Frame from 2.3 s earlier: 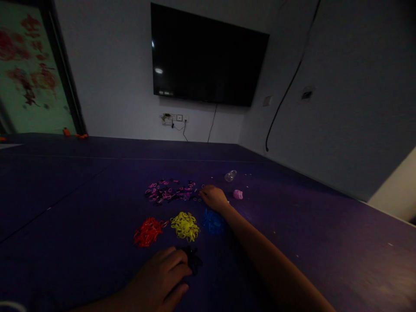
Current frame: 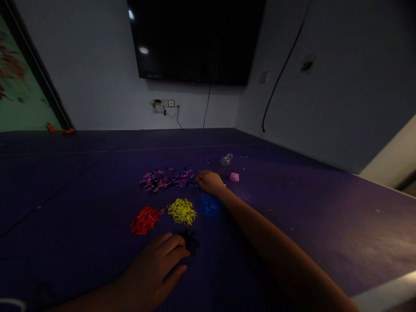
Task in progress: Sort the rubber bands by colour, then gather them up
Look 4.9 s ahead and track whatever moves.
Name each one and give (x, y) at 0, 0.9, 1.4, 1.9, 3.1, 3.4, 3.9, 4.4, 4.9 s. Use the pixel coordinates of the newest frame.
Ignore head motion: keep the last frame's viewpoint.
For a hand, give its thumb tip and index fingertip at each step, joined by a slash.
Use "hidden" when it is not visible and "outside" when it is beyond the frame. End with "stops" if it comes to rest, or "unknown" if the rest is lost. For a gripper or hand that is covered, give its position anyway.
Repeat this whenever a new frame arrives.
black rubber bands: hidden hidden hidden hidden (192, 177) (185, 183) stops
left hand: (185, 267)/(196, 261) (184, 267)/(195, 260) (184, 267)/(195, 260) (184, 266)/(195, 261) (186, 269)/(195, 260) (185, 269)/(194, 259) (184, 269)/(194, 260) (188, 269)/(193, 258) (192, 272)/(192, 257)
right hand: (196, 179)/(199, 182) (196, 179)/(198, 181) (197, 179)/(198, 182) (197, 179)/(198, 182) (193, 178)/(188, 178) (189, 187)/(182, 188) (192, 185)/(183, 185) (189, 182)/(183, 183) (192, 185)/(183, 186)

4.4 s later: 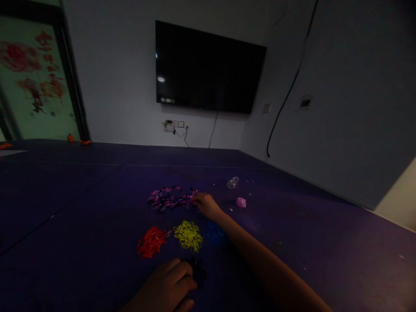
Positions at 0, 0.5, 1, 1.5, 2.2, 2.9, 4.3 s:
black rubber bands: (192, 202) (193, 203) (190, 203) (189, 217) (195, 260) (195, 274) hidden
left hand: (193, 305)/(199, 293) (197, 310)/(197, 291) (198, 307)/(197, 289) (187, 294)/(194, 291) (183, 289)/(192, 281) (183, 295)/(196, 277) (147, 200)/(148, 200)
right hand: (195, 203)/(189, 203) (198, 207)/(189, 207) (199, 206)/(190, 205) (197, 218)/(188, 219) (207, 259)/(193, 262) (208, 275)/(195, 283) (222, 203)/(216, 200)

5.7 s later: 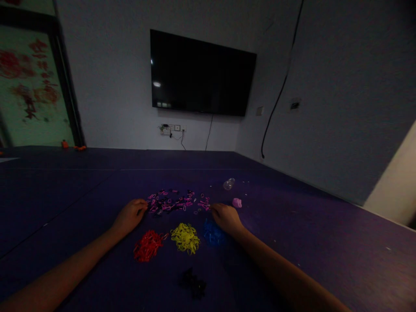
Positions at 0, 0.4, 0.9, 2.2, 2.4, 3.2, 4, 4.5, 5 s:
black rubber bands: (148, 206) (150, 207) (150, 209) (199, 284) (197, 286) hidden hidden hidden hidden
left hand: (146, 207)/(150, 212) (149, 209)/(154, 209) (149, 211)/(155, 211) (199, 297)/(210, 301) (195, 295)/(204, 296) (189, 252)/(190, 256) (174, 221)/(166, 231) (150, 213)/(154, 214) (152, 213)/(156, 216)

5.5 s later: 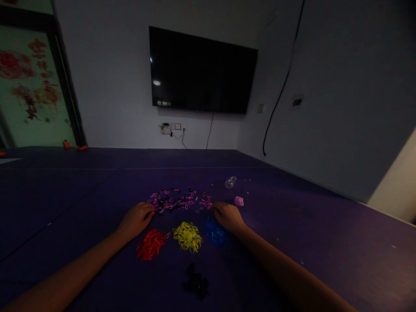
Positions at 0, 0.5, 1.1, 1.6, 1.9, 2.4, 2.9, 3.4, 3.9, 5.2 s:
left hand: (153, 212)/(158, 214) (152, 211)/(156, 211) (150, 210)/(152, 207) (154, 211)/(159, 211) (153, 211)/(158, 212) (153, 211)/(158, 213) (158, 216)/(162, 215) (158, 216)/(162, 218) stops

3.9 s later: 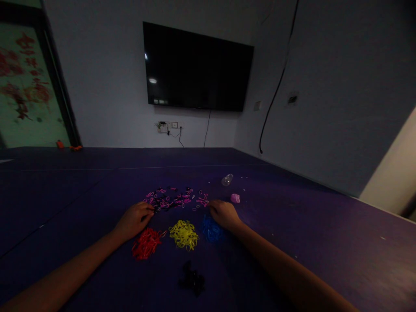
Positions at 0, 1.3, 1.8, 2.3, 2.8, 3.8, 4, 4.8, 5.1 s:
small bunch of black rubber bands: (154, 211) (154, 212) (153, 211) (153, 210) (197, 284) (196, 285) (196, 279) hidden hidden
left hand: (153, 213)/(157, 216) (153, 214)/(156, 219) (152, 214)/(154, 218) (153, 210)/(156, 214) (195, 291)/(200, 303) (193, 296)/(194, 296) (192, 285)/(192, 290) (156, 207)/(156, 209) (155, 212)/(159, 212)

